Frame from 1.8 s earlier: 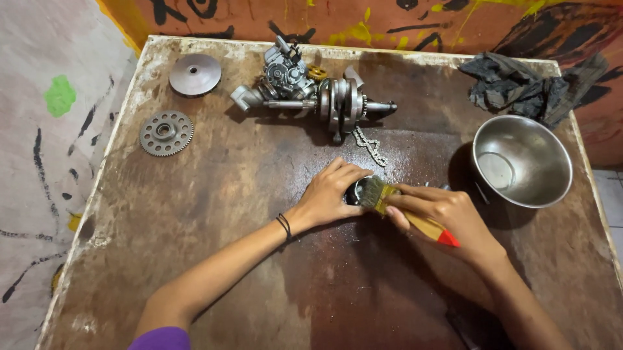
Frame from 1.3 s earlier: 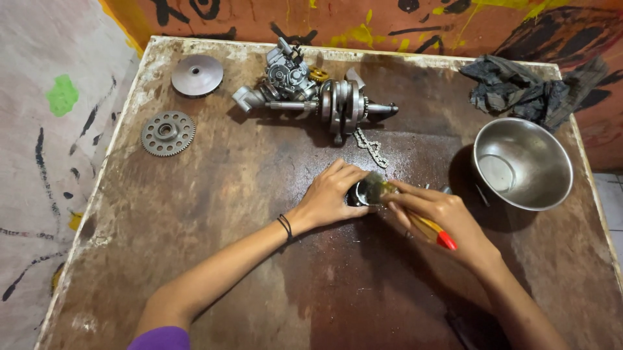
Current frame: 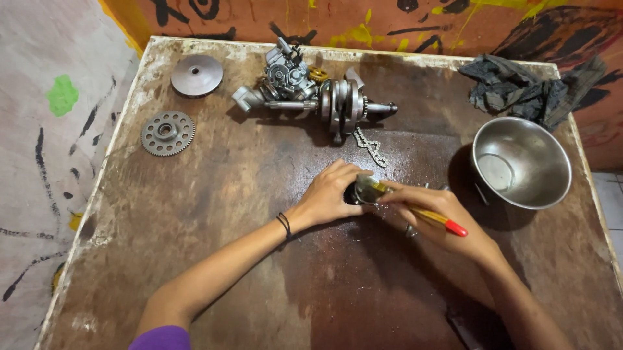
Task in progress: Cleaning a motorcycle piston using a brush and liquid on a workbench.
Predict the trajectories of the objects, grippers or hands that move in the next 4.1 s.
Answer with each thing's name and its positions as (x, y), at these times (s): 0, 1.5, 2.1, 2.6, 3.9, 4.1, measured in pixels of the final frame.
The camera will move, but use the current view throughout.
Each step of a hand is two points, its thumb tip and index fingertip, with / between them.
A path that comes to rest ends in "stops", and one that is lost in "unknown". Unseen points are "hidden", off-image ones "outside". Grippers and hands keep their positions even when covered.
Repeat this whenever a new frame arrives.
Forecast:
left hand: (364, 208)/(371, 175) (364, 209)/(362, 180) (364, 208)/(361, 180) (370, 211)/(371, 176) (362, 209)/(372, 154) (366, 208)/(371, 153)

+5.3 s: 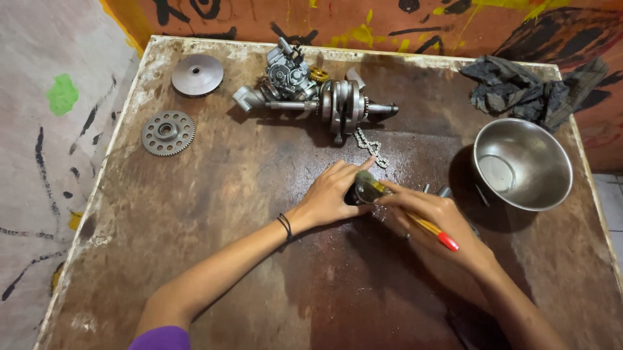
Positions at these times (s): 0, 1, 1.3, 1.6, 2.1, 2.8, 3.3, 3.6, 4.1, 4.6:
wooden paintbrush with red tip: (406, 211) (407, 208) (409, 210) (420, 198) (411, 208) (418, 197) (413, 202) (410, 201) (413, 205) (412, 198)
right hand: (394, 218)/(382, 201) (398, 213)/(386, 200) (399, 214)/(388, 201) (408, 206)/(395, 192) (404, 211)/(390, 196) (405, 202)/(394, 188) (400, 209)/(388, 197) (398, 208)/(386, 196) (400, 210)/(387, 202) (403, 200)/(390, 187)

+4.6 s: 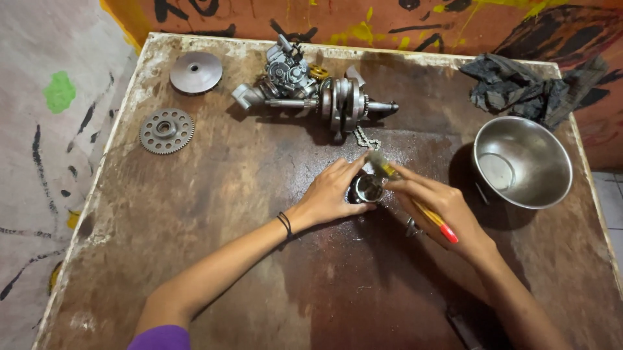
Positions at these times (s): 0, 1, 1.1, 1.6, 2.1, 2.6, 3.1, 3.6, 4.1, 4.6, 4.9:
wooden paintbrush with red tip: (413, 196) (404, 217) (408, 210) (410, 215) (403, 217) (408, 202) (399, 211) (411, 199) (404, 210) (416, 199) (411, 203)
right hand: (403, 199)/(391, 185) (395, 222)/(380, 211) (396, 217)/(383, 206) (399, 221)/(386, 212) (397, 222)/(380, 211) (398, 213)/(384, 199) (387, 215)/(376, 203) (395, 206)/(384, 194) (391, 214)/(379, 201) (401, 210)/(389, 196) (401, 213)/(387, 199)

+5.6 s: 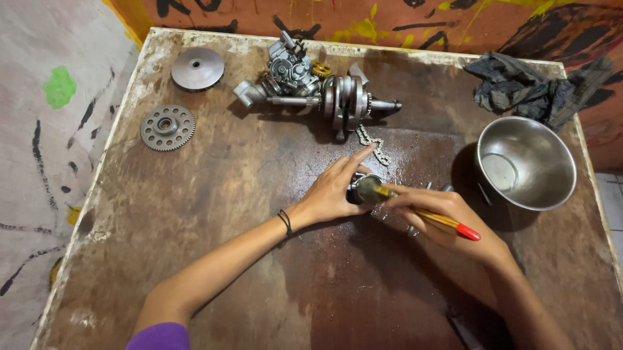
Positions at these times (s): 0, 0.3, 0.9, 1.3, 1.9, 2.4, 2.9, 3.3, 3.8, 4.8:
wooden paintbrush with red tip: (415, 210) (420, 209) (426, 203) (426, 204) (428, 199) (425, 199) (422, 202) (415, 208) (413, 203) (413, 201)

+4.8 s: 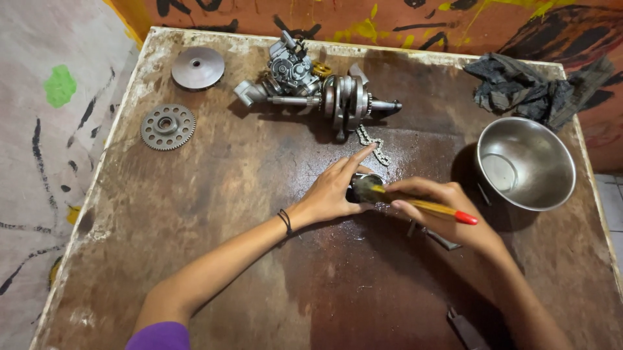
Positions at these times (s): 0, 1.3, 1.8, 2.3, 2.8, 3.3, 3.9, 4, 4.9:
wooden paintbrush with red tip: (413, 201) (417, 189) (411, 192) (410, 189) (403, 192) (405, 192) (402, 195) (406, 193) (409, 191)
right hand: (398, 205)/(392, 189) (404, 200)/(396, 182) (401, 201)/(414, 189) (402, 199)/(403, 185) (403, 196)/(402, 182) (400, 199)/(398, 186) (398, 202)/(395, 190) (401, 200)/(397, 187) (406, 199)/(400, 188)

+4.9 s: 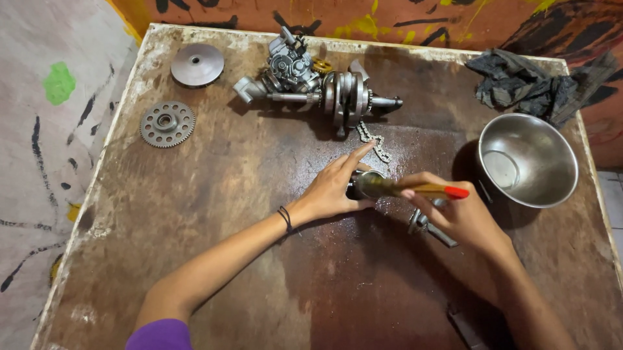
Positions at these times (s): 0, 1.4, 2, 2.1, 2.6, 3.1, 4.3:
wooden paintbrush with red tip: (410, 189) (412, 194) (411, 192) (411, 188) (411, 194) (405, 191) (389, 180)
left hand: (373, 208)/(375, 140) (372, 207)/(375, 141) (374, 210)/(375, 142) (375, 210)/(375, 142) (374, 209)/(377, 142) (375, 207)/(379, 142) (370, 211)/(371, 176)
right hand: (406, 197)/(400, 185) (406, 207)/(394, 190) (406, 205)/(397, 190) (406, 204)/(397, 187) (404, 207)/(394, 192) (403, 201)/(395, 187) (386, 198)/(373, 182)

